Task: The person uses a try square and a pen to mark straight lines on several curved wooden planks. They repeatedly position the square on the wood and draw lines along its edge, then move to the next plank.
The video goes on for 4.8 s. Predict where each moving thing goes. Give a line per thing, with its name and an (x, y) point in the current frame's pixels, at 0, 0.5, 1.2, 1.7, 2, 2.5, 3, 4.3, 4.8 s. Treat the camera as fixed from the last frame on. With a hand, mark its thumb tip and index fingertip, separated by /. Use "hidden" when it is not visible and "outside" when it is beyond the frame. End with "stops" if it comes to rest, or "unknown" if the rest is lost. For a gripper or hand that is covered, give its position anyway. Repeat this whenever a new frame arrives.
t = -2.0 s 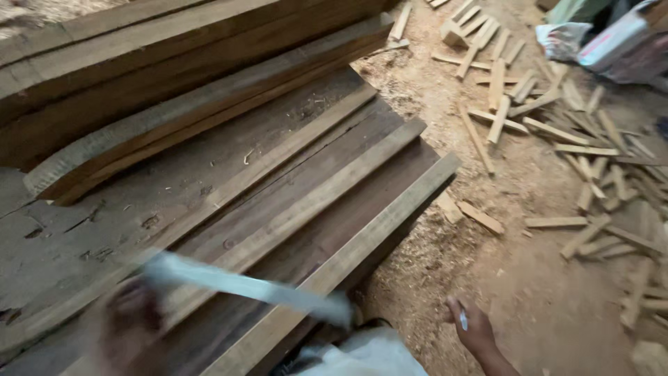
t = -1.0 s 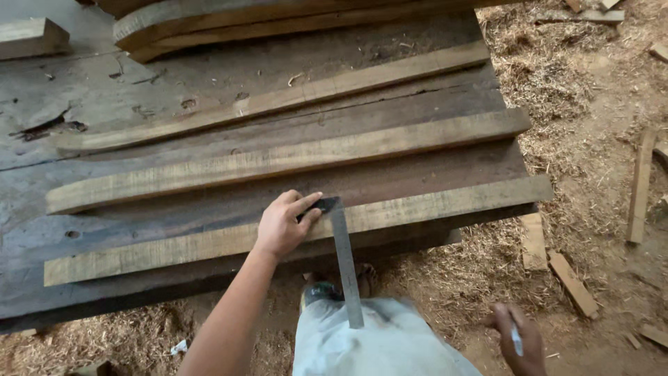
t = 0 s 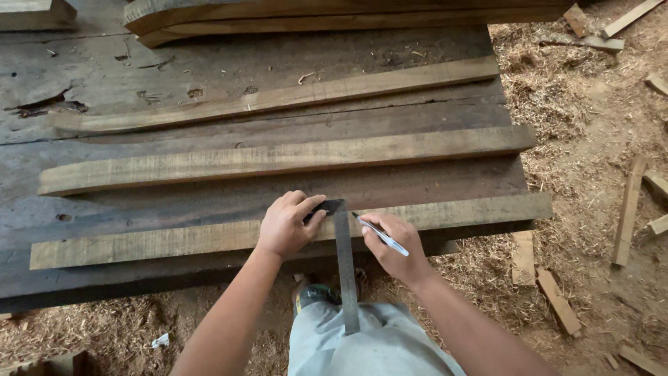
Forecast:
metal try square: (344, 249) (345, 248) (355, 247) (368, 245) (368, 246) (367, 246) (365, 247) (368, 242) (453, 239)
white marker pen: (382, 236) (391, 248) (448, 294) (459, 304) (432, 269) (407, 241) (398, 237) (438, 283) (544, 330)
left hand: (323, 213)/(322, 198) (324, 212)/(322, 197) (333, 213)/(333, 199) (346, 212)/(346, 194) (346, 212)/(346, 195) (345, 213)/(346, 195) (345, 212)/(345, 195) (346, 213)/(347, 196) (433, 203)/(430, 189)
right hand: (366, 229)/(364, 216) (370, 243)/(365, 239) (427, 282)/(420, 274) (438, 293)/(433, 283) (415, 261)/(411, 248) (393, 235)/(388, 219) (386, 235)/(380, 220) (422, 277)/(412, 268) (534, 317)/(526, 303)

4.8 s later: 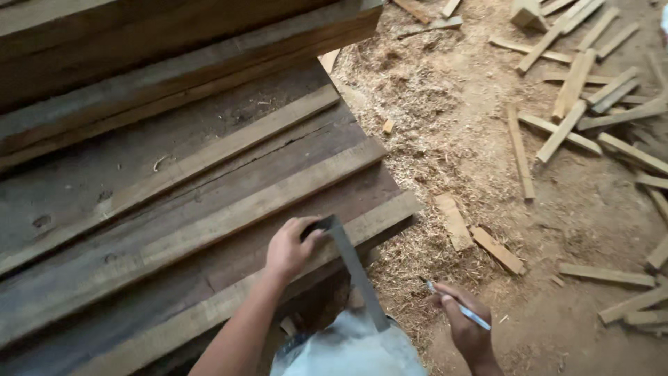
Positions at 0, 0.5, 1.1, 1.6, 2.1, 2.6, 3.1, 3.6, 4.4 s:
metal try square: (351, 258) (363, 254) (367, 250) (367, 250) (368, 248) (374, 247) stops
white marker pen: (459, 307) (496, 262) (462, 252) (388, 226) (390, 222) (456, 250) (464, 254) (434, 243) (398, 228)
left hand: (320, 232)/(315, 219) (329, 239)/(326, 218) (335, 233)/(331, 214) (335, 228)/(330, 214) (335, 227)/(329, 213) (341, 224)/(337, 212) stops
right hand: (448, 298)/(438, 287) (483, 259)/(470, 250) (448, 244)/(433, 242) (382, 230)/(374, 217) (385, 225)/(374, 217) (450, 250)/(438, 246) (454, 254)/(442, 249) (428, 243)/(417, 238) (396, 230)/(384, 221)

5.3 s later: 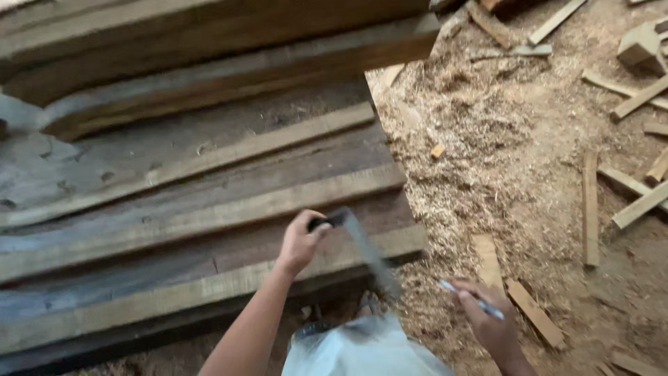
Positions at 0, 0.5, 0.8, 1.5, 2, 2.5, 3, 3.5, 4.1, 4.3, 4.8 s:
metal try square: (360, 240) (321, 170) (316, 161) (327, 174) (330, 175) (329, 174) (330, 171) (340, 168) stops
white marker pen: (473, 299) (452, 322) (436, 336) (457, 259) (388, 211) (372, 211) (380, 212) (411, 224) (411, 224) (410, 222) (411, 218)
left hand: (328, 225)/(326, 218) (319, 213)/(324, 197) (318, 217)/(329, 196) (318, 225)/(334, 202) (321, 226)/(336, 207) (323, 227)/(337, 205) (323, 226)/(337, 204) (328, 223)/(350, 201) stops
right hand: (465, 291)/(456, 283) (446, 315)/(444, 306) (432, 332)/(430, 323) (453, 255)/(448, 243) (382, 211)/(375, 201) (365, 204)/(360, 201) (374, 212)/(369, 210) (408, 224)/(401, 217) (407, 225)/(399, 219) (406, 223)/(399, 216) (407, 219)/(399, 213)

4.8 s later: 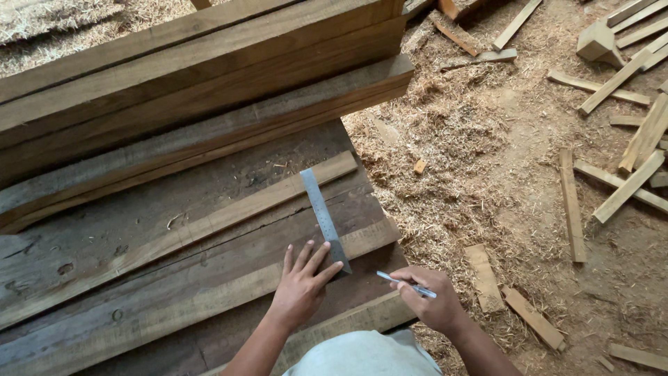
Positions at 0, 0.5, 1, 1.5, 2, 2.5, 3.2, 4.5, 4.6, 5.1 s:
metal try square: (329, 230) (329, 230) (329, 230) (328, 229) (325, 231) (333, 229) (201, 289) (196, 275) stops
white marker pen: (406, 284) (404, 285) (403, 286) (372, 263) (373, 266) (406, 285) (366, 323) (292, 347) stops
left hand: (320, 287)/(341, 264) (320, 289)/(340, 263) (320, 290)/(340, 265) (319, 289)/(340, 265) (316, 289)/(337, 266) (330, 282)/(346, 262) (197, 354)/(211, 325) (188, 337)/(203, 314) stops
right hand: (402, 285)/(393, 279) (401, 287)/(391, 280) (399, 288)/(391, 280) (368, 265)/(363, 254) (368, 268)/(361, 262) (396, 285)/(391, 275) (362, 323)/(357, 311) (290, 347)/(284, 332) stops

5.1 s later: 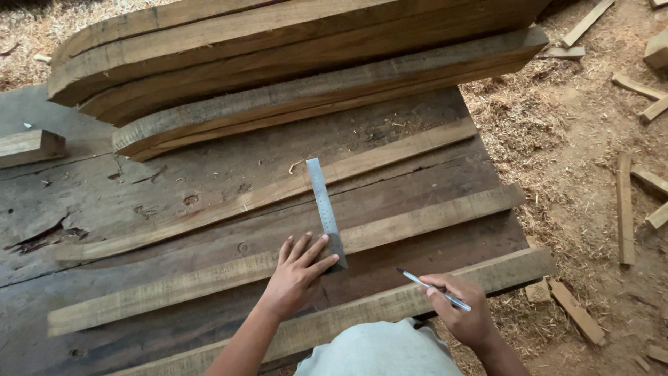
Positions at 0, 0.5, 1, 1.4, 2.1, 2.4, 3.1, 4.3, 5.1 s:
metal try square: (329, 222) (330, 222) (328, 223) (325, 223) (329, 222) (339, 219) (348, 218) stops
white marker pen: (435, 289) (426, 286) (383, 272) (360, 254) (381, 283) (417, 281) (422, 287) (396, 266) (382, 246)
left hand: (318, 278)/(335, 258) (320, 277)/(339, 256) (316, 281)/(336, 258) (314, 292)/(336, 259) (317, 290)/(338, 258) (326, 278)/(346, 255) (339, 273)/(357, 253) (338, 273)/(357, 253) (335, 279)/(355, 255)
right hand: (433, 290)/(425, 278) (420, 285)/(413, 275) (382, 277)/(373, 263) (358, 258)/(351, 243) (376, 280)/(368, 273) (415, 282)/(406, 269) (419, 287)/(412, 277) (394, 269)/(388, 254) (382, 252)/(377, 238)

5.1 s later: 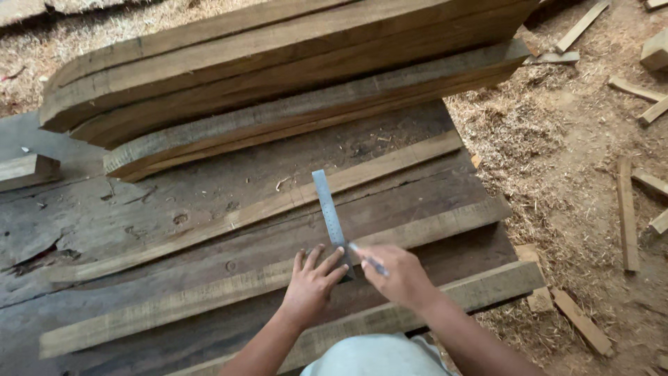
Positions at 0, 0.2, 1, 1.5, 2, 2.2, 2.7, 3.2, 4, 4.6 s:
metal try square: (335, 232) (335, 232) (296, 206) (293, 227) (293, 227) (293, 227) (293, 227) (293, 227) (293, 227) (299, 211)
white marker pen: (368, 260) (386, 294) (460, 304) (471, 340) outside outside (451, 365) (503, 348) (455, 319) hidden
curved wooden plank: (318, 341) (318, 341) (318, 341) (285, 352) (299, 360) (289, 348) (303, 363) (301, 355) stops
curved wooden plank: (280, 276) (280, 276) (280, 276) (280, 276) (280, 276) (280, 276) (280, 276) (295, 252) (300, 284) (300, 284)
left hand: (326, 293)/(345, 268) (324, 290)/(344, 267) (281, 224)/(291, 209) (296, 363)/(291, 333) (307, 367)/(300, 329) (293, 354)/(292, 325) (310, 358)/(297, 310) (299, 270)/(307, 244) (341, 326)/(337, 297) (288, 230)/(295, 215)
right hand: (368, 266)/(364, 251) (381, 292)/(376, 289) (453, 314)/(454, 297) (474, 345)/(467, 322) (458, 375)/(458, 360) outside/(445, 362) (433, 347)/(426, 337) (485, 324)/(477, 317) (456, 292)/(450, 289) (502, 344)/(496, 342)

